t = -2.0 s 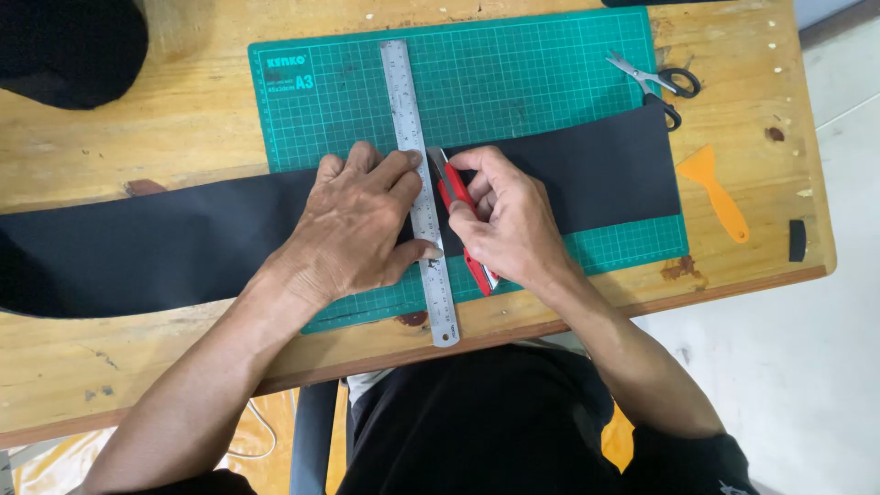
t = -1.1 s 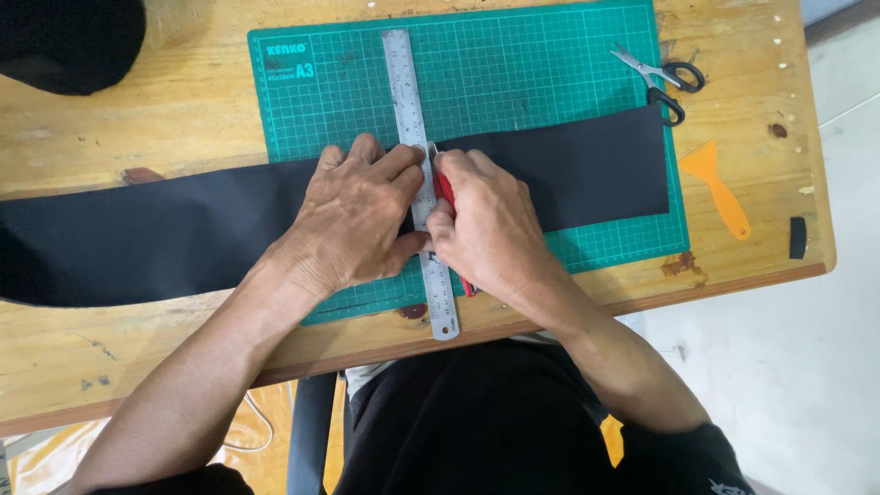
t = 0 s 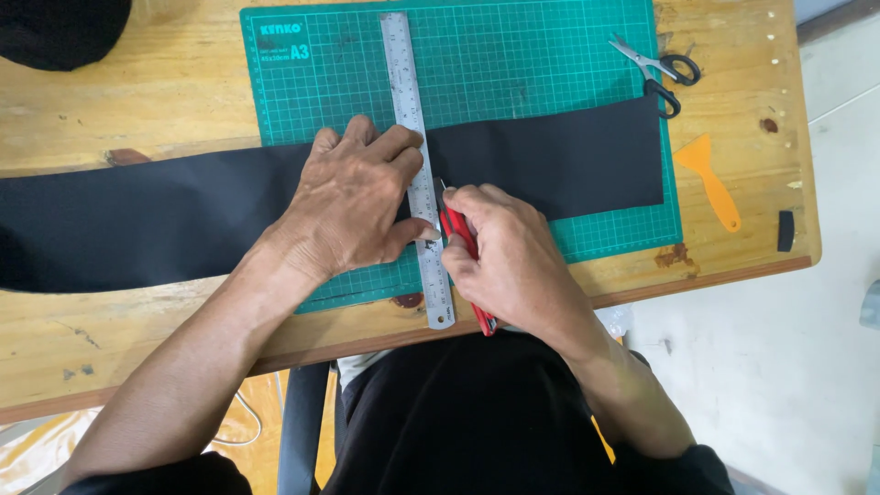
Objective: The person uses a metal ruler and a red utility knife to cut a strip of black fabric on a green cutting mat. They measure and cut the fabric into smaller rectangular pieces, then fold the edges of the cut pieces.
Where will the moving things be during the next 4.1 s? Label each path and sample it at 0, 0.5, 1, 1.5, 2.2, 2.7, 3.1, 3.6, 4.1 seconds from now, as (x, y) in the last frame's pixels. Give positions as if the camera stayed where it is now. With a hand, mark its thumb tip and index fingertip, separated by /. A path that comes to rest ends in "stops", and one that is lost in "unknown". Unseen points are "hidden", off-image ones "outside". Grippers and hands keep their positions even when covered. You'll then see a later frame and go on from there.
red utility knife: (465, 254) (475, 292) (483, 312) (465, 203) (457, 202) (451, 201) (465, 239) (474, 284) (492, 322)
right hand: (461, 241)/(446, 212) (470, 282)/(450, 243) (473, 306)/(460, 259) (462, 185)/(450, 154) (453, 184)/(439, 150) (451, 189)/(441, 170) (462, 225)/(444, 190) (469, 278)/(451, 237) (480, 315)/(463, 271)

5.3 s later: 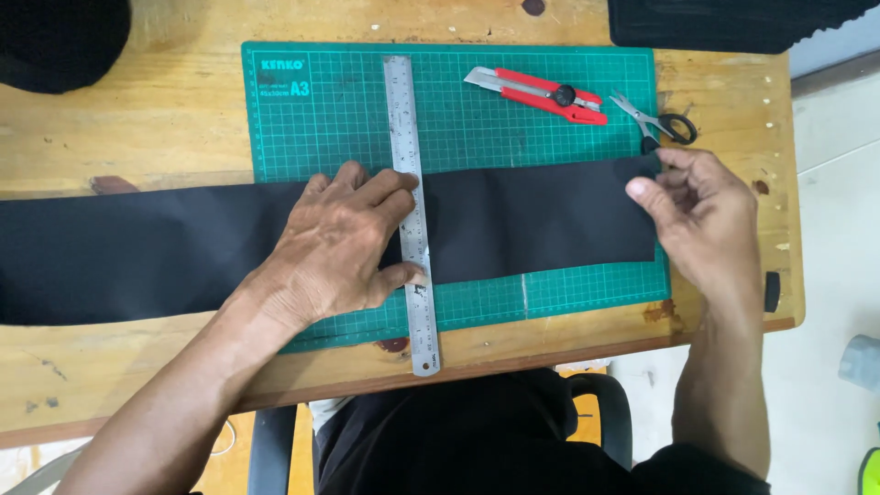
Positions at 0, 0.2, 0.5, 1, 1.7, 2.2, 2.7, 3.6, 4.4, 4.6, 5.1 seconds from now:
red utility knife: (539, 94) (539, 94) (539, 94) (539, 94) (535, 93) (550, 34) (467, 250) (438, 236) (505, 201) (467, 237) (449, 247)
short rectangular black fabric piece: (543, 217) (545, 225) (542, 243) (546, 207) (559, 188) stops
right hand: (636, 185)/(657, 155) (619, 213)/(624, 213) (615, 238)/(622, 238) (634, 181)/(640, 178) (558, 89)/(556, 54) (555, 44)/(557, 6) (458, 234)/(458, 200) (442, 247)/(439, 221) (508, 211)/(509, 140) (467, 233)/(454, 180) (449, 244)/(438, 189)

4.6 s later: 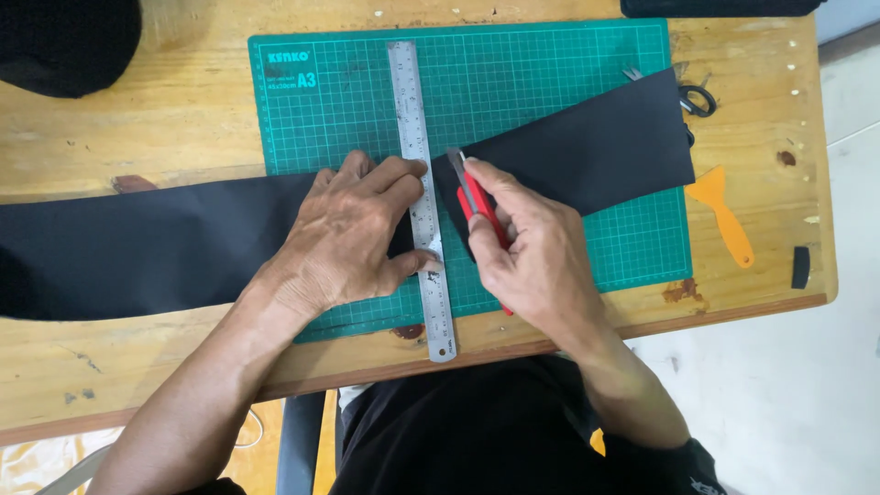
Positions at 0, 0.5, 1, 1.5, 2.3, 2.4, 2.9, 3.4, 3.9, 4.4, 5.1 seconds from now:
red utility knife: (480, 220) (462, 232) (449, 224) (476, 255) (716, 167) (718, 175) (791, 192) (676, 24) (658, 35) (713, 54) outside
short rectangular black fabric piece: (571, 161) (571, 161) (571, 161) (571, 161) (563, 185) (566, 190) (653, 125) outside (488, 32) (496, 113) outside
left hand: (432, 268)/(415, 198) (434, 266)/(417, 196) (426, 264)/(420, 193) (438, 265)/(418, 194) (437, 270)/(417, 194) (438, 268)/(416, 196) (436, 267)/(416, 197) (434, 267)/(414, 200) (437, 260)/(416, 200) (433, 178)/(404, 18) outside
right hand: (479, 216)/(464, 162) (461, 229)/(449, 172) (451, 229)/(441, 172) (474, 253)/(456, 196) (659, 185)/(691, 185) (662, 186)/(693, 189) (741, 169)/(772, 177) (618, 22)/(651, 24) (591, 79)/(615, 30) (618, 54)/(623, 46) outside

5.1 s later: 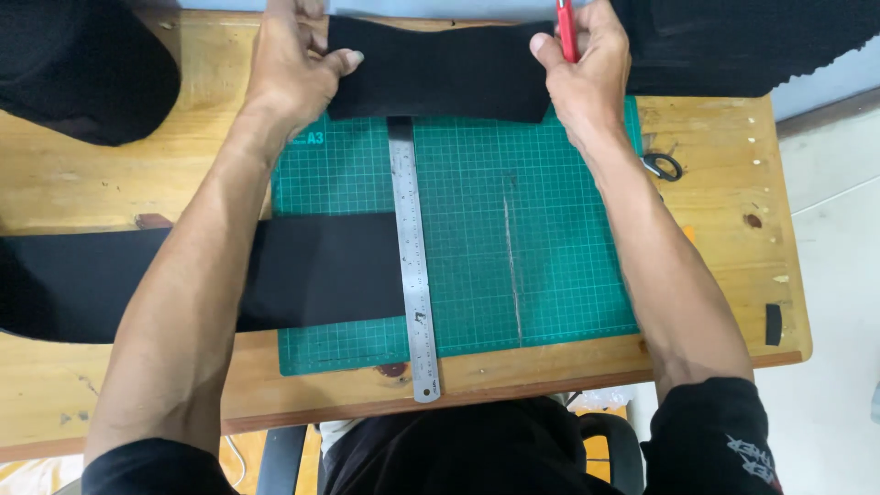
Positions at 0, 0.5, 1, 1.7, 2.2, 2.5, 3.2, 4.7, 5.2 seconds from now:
red utility knife: (565, 25) (547, 52) (520, 94) (704, 178) (697, 179) (701, 197) stops
metal ruler: (414, 258) (414, 258) (414, 258) (414, 258) (414, 258) (414, 258) (434, 221) (498, 195) (510, 161)
long black fabric strip: (247, 275) (247, 275) (247, 275) (247, 275) (247, 275) (247, 275) (227, 291) (349, 284) (390, 293)
short rectangular black fabric piece: (440, 73) (435, 56) (430, 54) (428, 61) stops
left hand: (355, 52)/(319, 21) (386, 77)/(342, 35) (378, 62)/(335, 24) (450, 151)/(429, 147) (436, 126)/(431, 120) (466, 150)/(473, 141) (365, 263)/(335, 191) (390, 236)/(372, 206) (408, 272)/(387, 238)
right hand: (538, 37)/(558, 30) (527, 57)/(551, 51) (497, 116)/(519, 86) (693, 183)/(716, 179) (686, 183)/(705, 178) (633, 211)/(679, 188) (449, 354)/(443, 297) (557, 272)/(536, 268) (610, 269)/(589, 262)

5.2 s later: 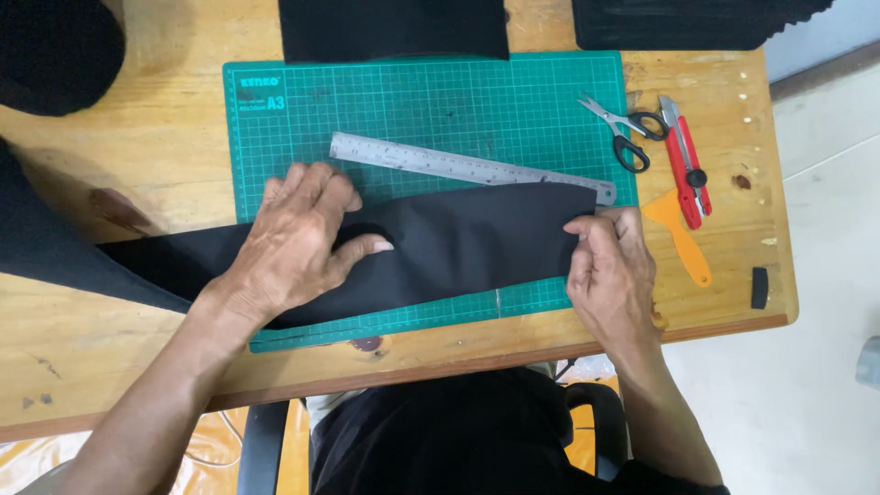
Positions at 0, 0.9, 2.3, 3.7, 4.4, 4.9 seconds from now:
long black fabric strip: (337, 261) (361, 218) (389, 209) (424, 204) (438, 201) (446, 201)
left hand: (379, 245)/(355, 210) (418, 260)/(411, 183) (519, 249)/(505, 182) (569, 260)/(594, 177) (571, 259)/(605, 184) (579, 252)/(608, 183)
right hand: (591, 237)/(568, 231) (609, 222)/(592, 214) (615, 202)/(611, 204) (617, 236)/(620, 218) (613, 240)/(626, 228) (647, 238)/(636, 225)

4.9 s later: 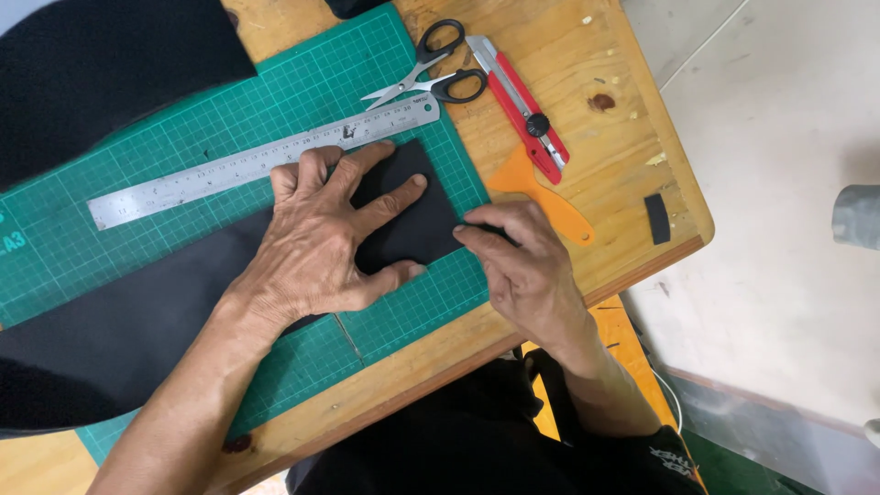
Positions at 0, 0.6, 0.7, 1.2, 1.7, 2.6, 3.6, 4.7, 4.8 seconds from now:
right hand: (473, 239)/(457, 228) (473, 240)/(466, 232) (474, 239)/(465, 233) (476, 238)/(463, 231) (469, 236)/(460, 230) (480, 237)/(459, 240) (438, 242)/(439, 218) (474, 231)/(455, 231) (475, 232)/(454, 232)

